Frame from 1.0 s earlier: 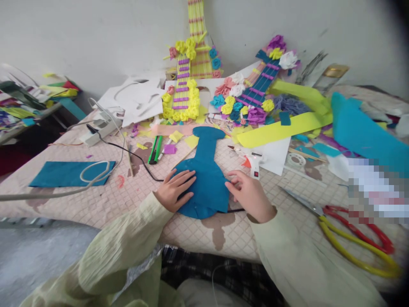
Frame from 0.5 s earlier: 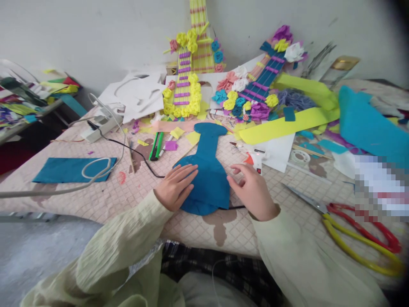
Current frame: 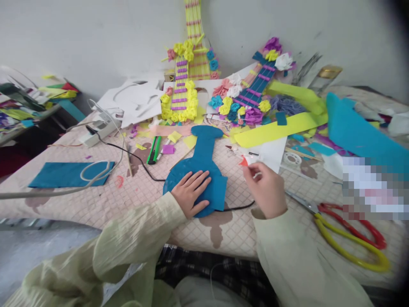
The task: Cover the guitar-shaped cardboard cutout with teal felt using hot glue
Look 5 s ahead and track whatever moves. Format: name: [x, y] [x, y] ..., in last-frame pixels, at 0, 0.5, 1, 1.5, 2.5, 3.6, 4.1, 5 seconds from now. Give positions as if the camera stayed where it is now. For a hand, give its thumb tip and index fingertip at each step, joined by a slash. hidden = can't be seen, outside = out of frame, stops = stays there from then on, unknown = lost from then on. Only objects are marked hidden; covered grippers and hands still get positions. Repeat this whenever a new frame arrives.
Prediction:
teal guitar-shaped cardboard cutout: [201, 166] [201, 166] [201, 166] [201, 166] [200, 179] [209, 171] [210, 171] [206, 171]
small teal felt piece: [215, 193] [216, 193] [214, 195] [212, 210] [159, 172] stops
white hot glue gun: [249, 158] [252, 159] [294, 164] [354, 236] [351, 249] [259, 217] [255, 211] [248, 222]
left hand: [209, 204]/[211, 180] [209, 204]/[211, 179] [204, 210]/[207, 182] [193, 224]/[201, 223] [169, 200]/[164, 192] [184, 199]/[184, 185] [183, 200]/[184, 187] [180, 197]/[180, 184]
right hand: [245, 170]/[246, 172] [250, 167]/[258, 177] [282, 168]/[277, 168] [326, 226]/[307, 220] [334, 237]/[311, 242] [245, 221]/[246, 227] [243, 217]/[250, 231] [237, 230]/[238, 230]

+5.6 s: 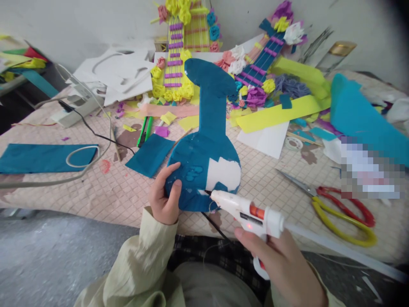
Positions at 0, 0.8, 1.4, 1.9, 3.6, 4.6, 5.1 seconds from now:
teal guitar-shaped cardboard cutout: [206, 151] [206, 150] [212, 154] [214, 155] [199, 151] [202, 151] [198, 147]
white hot glue gun: [251, 217] [251, 218] [266, 207] [280, 196] [322, 227] [277, 216] [283, 218]
left hand: [178, 181]/[178, 165] [178, 180]/[177, 165] [179, 183]/[180, 169] [179, 184]/[179, 172] [160, 179]/[160, 165] stops
right hand: [238, 226]/[234, 216] [239, 228]/[235, 219] [250, 215]/[249, 221] [258, 203]/[262, 219] [286, 225]/[287, 245] [258, 220]/[256, 228] [261, 223]/[273, 248]

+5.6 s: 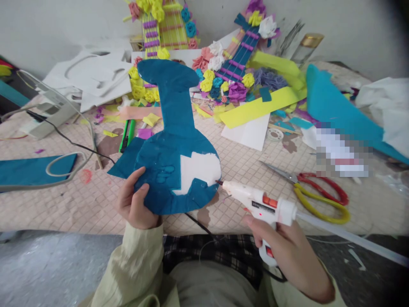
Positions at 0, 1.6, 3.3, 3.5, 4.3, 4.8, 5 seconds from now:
teal guitar-shaped cardboard cutout: [178, 148] [188, 140] [195, 130] stops
small teal felt piece: [125, 159] hidden [137, 189] [183, 207] [208, 151] [202, 159] [206, 158]
white hot glue gun: [262, 206] [286, 180] [273, 190] stops
left hand: [144, 185]/[142, 170] [161, 154]/[152, 140] [133, 177]/[135, 165] [171, 202]/[174, 184] [187, 150]/[187, 137] [181, 150]/[182, 140] [180, 142]/[181, 135]
right hand: [249, 214]/[259, 235] [280, 176]/[268, 180] [286, 219]/[273, 187] [246, 199]/[228, 149] [230, 146]/[231, 146] [225, 151]/[225, 150] [227, 149]/[227, 148]

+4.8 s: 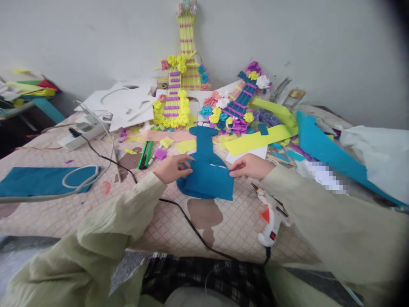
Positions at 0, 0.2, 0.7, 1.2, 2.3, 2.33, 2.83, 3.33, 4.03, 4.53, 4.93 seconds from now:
small teal felt piece: [210, 181] [213, 180] [214, 177] [215, 175] stops
left hand: [193, 172]/[194, 163] [192, 164]/[193, 158] [194, 170]/[199, 164] [199, 180]/[202, 166] [200, 179]/[203, 166] [199, 179]/[203, 167] [191, 168]/[197, 163] [191, 170]/[191, 171] [199, 163]/[199, 164] stops
right hand: [230, 175]/[230, 174] [231, 174]/[231, 173] [232, 171]/[232, 170] [231, 172]/[232, 171] [231, 171]/[232, 171] [231, 171]/[232, 171] [282, 176]/[281, 177] [332, 240]/[327, 234] [227, 167]/[229, 167] stops

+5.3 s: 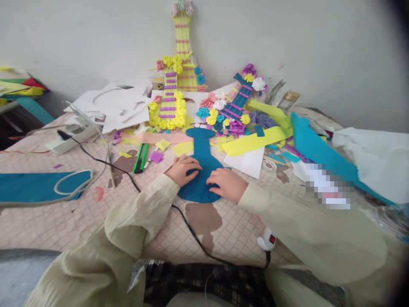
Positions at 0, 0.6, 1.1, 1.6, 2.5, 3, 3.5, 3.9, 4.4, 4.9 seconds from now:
white hot glue gun: [267, 238] [267, 238] [267, 238] [267, 238] [267, 238] [273, 215] [211, 203] [140, 196] [131, 188] [147, 184]
thin wooden stick: [169, 170] [169, 170] [169, 170] [169, 170] [169, 170] [169, 170] [169, 170] [169, 170] [167, 171] [206, 173]
left hand: [198, 172]/[202, 171] [200, 180]/[202, 174] [199, 181]/[201, 174] [199, 188]/[201, 173] [210, 191]/[209, 190] [276, 241]/[264, 226] [212, 237]/[205, 237] [143, 222]/[137, 227] [131, 212]/[125, 218] [144, 205]/[139, 205]
right hand: [210, 191]/[209, 188] [211, 188]/[211, 191] [211, 190]/[211, 193] [208, 191]/[203, 193] [327, 233]/[322, 233] [338, 263]/[334, 260] [346, 216]/[339, 218] [201, 161]/[200, 161] [172, 163]/[170, 158] [222, 174]/[214, 172]

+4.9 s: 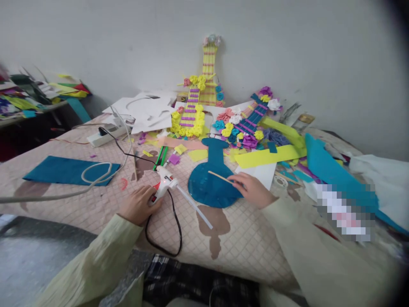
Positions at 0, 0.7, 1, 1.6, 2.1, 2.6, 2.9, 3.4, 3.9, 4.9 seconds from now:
thin wooden stick: [221, 177] [219, 185] [220, 187] [218, 190] [215, 194] [215, 195] [217, 199] [223, 187] [223, 189] [224, 182]
left hand: [161, 199]/[156, 199] [212, 198]/[213, 187] [211, 189]/[215, 182] [203, 190]/[211, 187] [204, 191]/[210, 193] [202, 194]/[209, 197] [200, 194]/[207, 201] [206, 190]/[215, 187] [222, 210]/[226, 194] [229, 198]/[228, 185]
right hand: [234, 182]/[226, 179] [225, 196]/[220, 188] [224, 198]/[219, 189] [226, 202]/[218, 190] [225, 206]/[217, 195] [225, 212]/[217, 204] [226, 205]/[220, 202] [231, 190]/[226, 189] [228, 205]/[224, 194] [226, 194]/[225, 182]

